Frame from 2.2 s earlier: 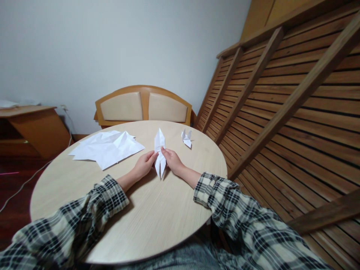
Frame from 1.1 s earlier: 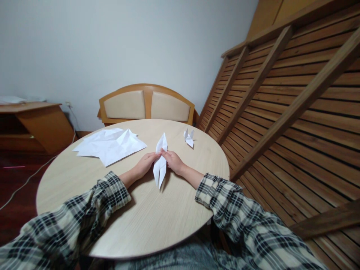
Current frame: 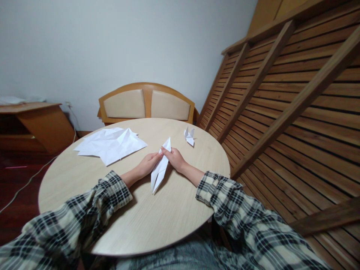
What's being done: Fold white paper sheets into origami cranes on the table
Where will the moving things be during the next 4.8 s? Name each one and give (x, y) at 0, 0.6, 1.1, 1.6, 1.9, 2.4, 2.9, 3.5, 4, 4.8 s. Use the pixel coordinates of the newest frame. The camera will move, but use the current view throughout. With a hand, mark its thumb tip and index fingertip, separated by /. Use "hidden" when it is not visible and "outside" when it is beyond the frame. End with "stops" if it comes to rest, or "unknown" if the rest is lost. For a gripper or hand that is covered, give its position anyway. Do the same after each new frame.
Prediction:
partly folded white paper crane: (161, 164) (164, 160) (166, 159) (164, 152) (164, 151) (162, 148) (162, 150) (161, 150) stops
left hand: (165, 154)/(162, 163) (167, 158)/(163, 166) (170, 161)/(165, 168) (166, 157)/(163, 163) (167, 157)/(164, 161) (164, 155)/(163, 153) (165, 157)/(164, 157) (164, 156)/(164, 157) (164, 156)/(164, 157) (159, 156)/(161, 154)
right hand: (160, 148)/(162, 156) (166, 142)/(169, 153) (175, 136)/(177, 147) unknown

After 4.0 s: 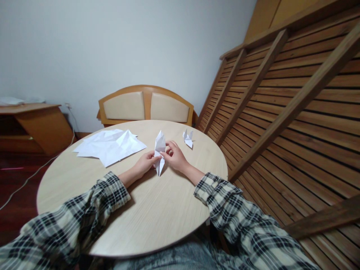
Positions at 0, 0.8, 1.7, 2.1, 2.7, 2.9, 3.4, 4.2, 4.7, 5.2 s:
partly folded white paper crane: (160, 151) (158, 152) (159, 151) (160, 152) (159, 153) (159, 153) (166, 143) (158, 157) (157, 151) (157, 148)
left hand: (163, 157)/(163, 159) (158, 157)/(160, 155) (164, 159)/(164, 155) (164, 158)/(162, 154) (159, 153)/(157, 158) (159, 152)/(156, 157) (151, 146)/(152, 150) (158, 152)/(159, 154) (156, 148)/(158, 153) (158, 151)/(161, 155)
right hand: (161, 153)/(161, 147) (164, 159)/(153, 157) (165, 146)/(164, 149) (160, 151)/(162, 157) (159, 151)/(163, 159) (159, 152)/(162, 159) (166, 145)/(169, 148) (163, 156)/(158, 153) (163, 157)/(158, 157) (161, 152)/(161, 152)

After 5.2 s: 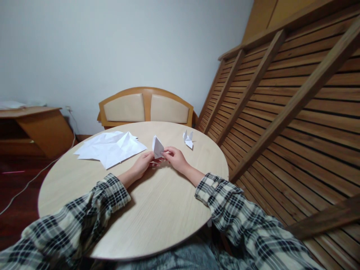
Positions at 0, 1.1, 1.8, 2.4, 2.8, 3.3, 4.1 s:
partly folded white paper crane: (157, 149) (158, 148) (159, 148) (157, 154) (157, 154) (155, 158) (157, 153)
left hand: (158, 152)/(161, 156) (162, 156)/(161, 161) (163, 153)/(160, 155) (162, 152)/(161, 154) (163, 150)/(163, 152) (158, 144)/(160, 147) (152, 141)/(156, 139)
right hand: (162, 153)/(161, 153) (161, 153)/(162, 154) (160, 155)/(162, 157) (157, 161)/(157, 161) (156, 161)/(155, 162) (154, 163)/(154, 168) (155, 159)/(156, 164)

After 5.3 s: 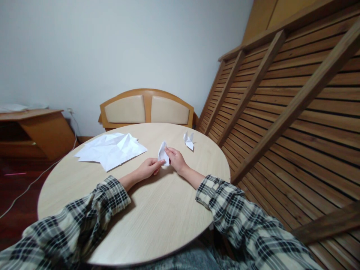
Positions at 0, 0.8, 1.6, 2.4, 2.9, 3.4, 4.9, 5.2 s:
partly folded white paper crane: (163, 155) (159, 149) (160, 149) (158, 148) (161, 147) (158, 147) (160, 150) (161, 154)
left hand: (166, 161)/(157, 172) (164, 157)/(161, 166) (163, 159)/(163, 167) (161, 157)/(161, 164) (163, 157)/(158, 156) (164, 157)/(164, 154) (156, 156)/(158, 155) (154, 157)/(157, 156)
right hand: (165, 148)/(166, 156) (163, 151)/(163, 162) (166, 148)/(160, 165) (162, 156)/(162, 159) (164, 154)/(169, 159) (162, 155)/(163, 154) (164, 155)/(161, 154) (166, 156)/(162, 157)

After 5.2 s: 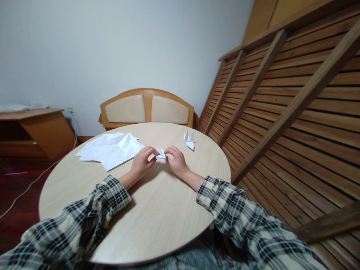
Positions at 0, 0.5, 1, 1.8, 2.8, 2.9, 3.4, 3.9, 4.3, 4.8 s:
left hand: (154, 158)/(157, 156) (153, 157)/(157, 153) (152, 159)/(159, 157) (161, 157)/(160, 157) (163, 163)/(162, 162) (163, 163)/(162, 162) (164, 165)/(163, 164) (163, 164)/(163, 164) (164, 164)/(162, 164) (161, 161)/(160, 161)
right hand: (166, 156)/(162, 157) (165, 157)/(162, 159) (164, 159)/(159, 147) (163, 152)/(166, 159) (165, 151)/(165, 142) (165, 151)/(166, 142) (166, 150)/(165, 143) (167, 150)/(167, 144) (166, 150)/(168, 147) (167, 147)/(168, 149)

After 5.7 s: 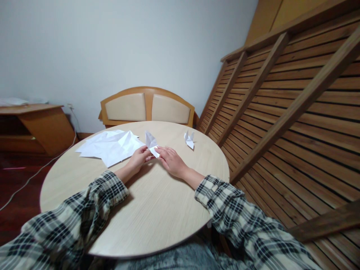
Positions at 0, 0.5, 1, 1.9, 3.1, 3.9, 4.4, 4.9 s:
partly folded white paper crane: (152, 145) (152, 146) (152, 147) (160, 151) (154, 147) (154, 147) (159, 151) (160, 151)
left hand: (156, 151)/(155, 150) (156, 151)/(155, 150) (153, 148)/(153, 152) (159, 152)/(157, 155) (155, 148)/(151, 154) (154, 147)/(151, 153) (159, 152)/(154, 157) (160, 153)/(156, 158)
right hand: (159, 159)/(152, 151) (159, 160)/(152, 150) (158, 163)/(153, 159) (163, 150)/(165, 155) (155, 161)/(159, 165) (161, 155)/(160, 159) (161, 151)/(164, 157) (161, 151)/(166, 156)

